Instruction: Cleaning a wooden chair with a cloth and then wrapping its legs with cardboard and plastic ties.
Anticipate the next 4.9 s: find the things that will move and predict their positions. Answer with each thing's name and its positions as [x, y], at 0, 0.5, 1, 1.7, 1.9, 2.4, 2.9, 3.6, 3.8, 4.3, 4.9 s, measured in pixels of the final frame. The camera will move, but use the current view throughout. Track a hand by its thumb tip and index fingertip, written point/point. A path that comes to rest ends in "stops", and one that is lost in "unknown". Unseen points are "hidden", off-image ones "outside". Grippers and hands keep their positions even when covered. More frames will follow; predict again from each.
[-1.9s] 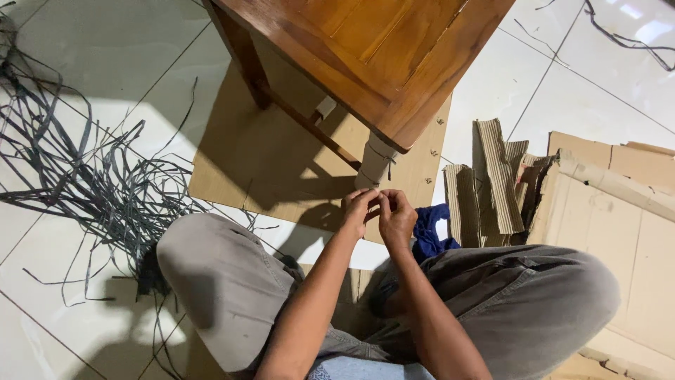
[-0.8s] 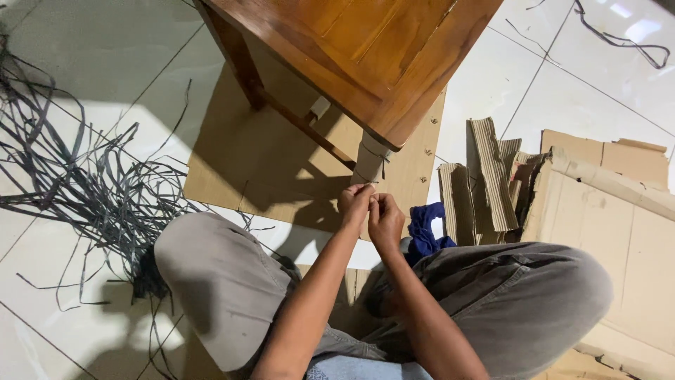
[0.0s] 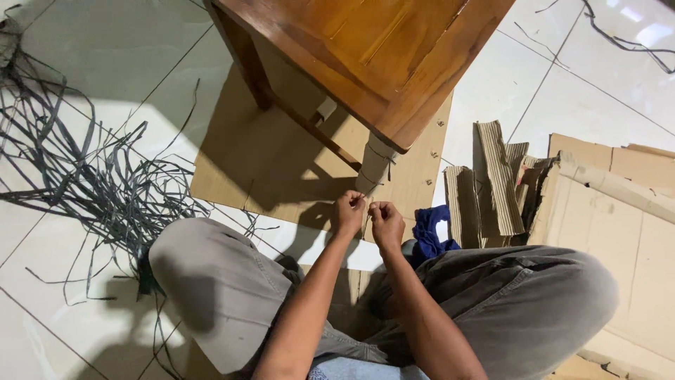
black plastic tie: hidden hidden hidden [244, 232] [247, 229] [234, 214] [307, 205] [404, 197] [394, 190] hidden hidden
left hand: [363, 201]/[365, 198] [337, 219]/[337, 219] [283, 231]/[284, 227] [252, 235]/[256, 233] [250, 228]/[246, 226] [225, 201]/[223, 200] [306, 192]/[301, 189] [346, 188]/[333, 185] [352, 195]/[341, 187] [364, 185]/[364, 188] [361, 189]/[362, 195]
right hand: [374, 207]/[372, 207] [348, 220]/[345, 221] [306, 243]/[305, 244] [304, 240]/[304, 241] [304, 243]/[304, 245] [304, 239]/[303, 241] [309, 210]/[306, 208] [415, 210]/[404, 218] [407, 206]/[405, 208] [388, 199]/[392, 196] [392, 199]/[394, 200]

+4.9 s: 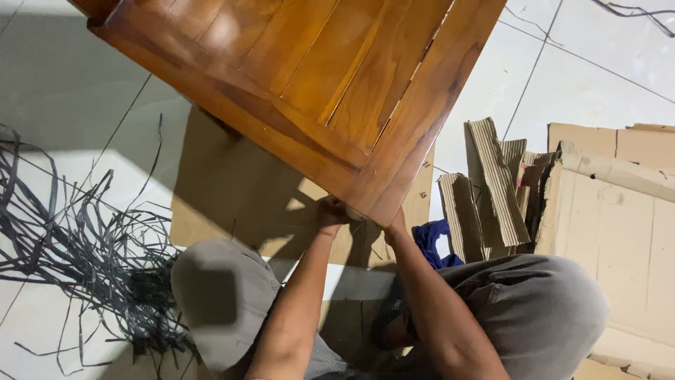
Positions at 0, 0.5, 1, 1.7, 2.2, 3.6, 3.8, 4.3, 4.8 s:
black plastic tie: hidden [362, 223] [360, 234] [356, 231] [358, 231] [359, 232] [360, 232] [360, 234] [358, 237]
left hand: [344, 196]/[346, 202] [353, 222]/[348, 221] [357, 228]/[356, 224] [357, 236]/[356, 231] [359, 244]/[362, 237] [357, 227]/[352, 227] [360, 227]/[359, 225] [361, 232]/[359, 228] [360, 242]/[358, 234]
right hand: [379, 205]/[382, 203] [374, 228]/[374, 226] [353, 256]/[352, 254] [359, 240]/[358, 235] [361, 238]/[361, 236] [365, 241]/[366, 239] [365, 239]/[366, 240] [363, 247]/[362, 243] [362, 250]/[360, 244]

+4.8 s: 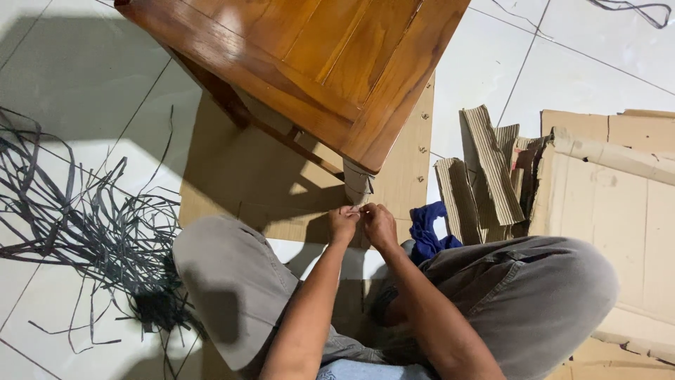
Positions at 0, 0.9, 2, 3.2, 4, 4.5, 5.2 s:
left hand: [362, 215]/[360, 208] [340, 211]/[344, 217] [357, 218]/[360, 218] [359, 208]/[362, 210] [363, 208]/[363, 208] [363, 211]/[362, 208] [360, 208]/[356, 209]
right hand: [364, 216]/[362, 211] [377, 206]/[378, 208] [363, 210]/[361, 207] [366, 211]/[365, 211] stops

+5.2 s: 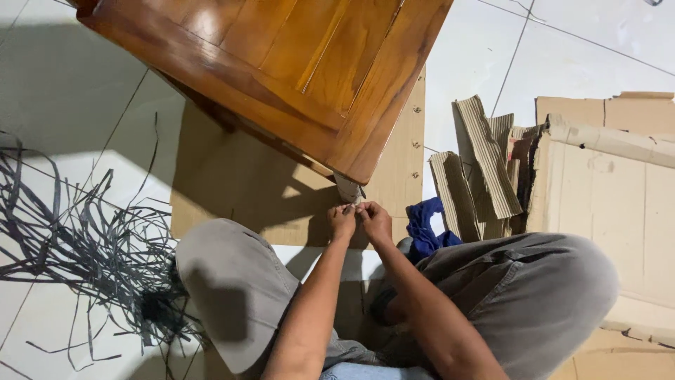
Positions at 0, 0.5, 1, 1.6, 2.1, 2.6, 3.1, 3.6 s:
left hand: [352, 207]/[349, 208] [357, 204]/[353, 202] [356, 223]/[359, 202] [361, 203]/[356, 203] stops

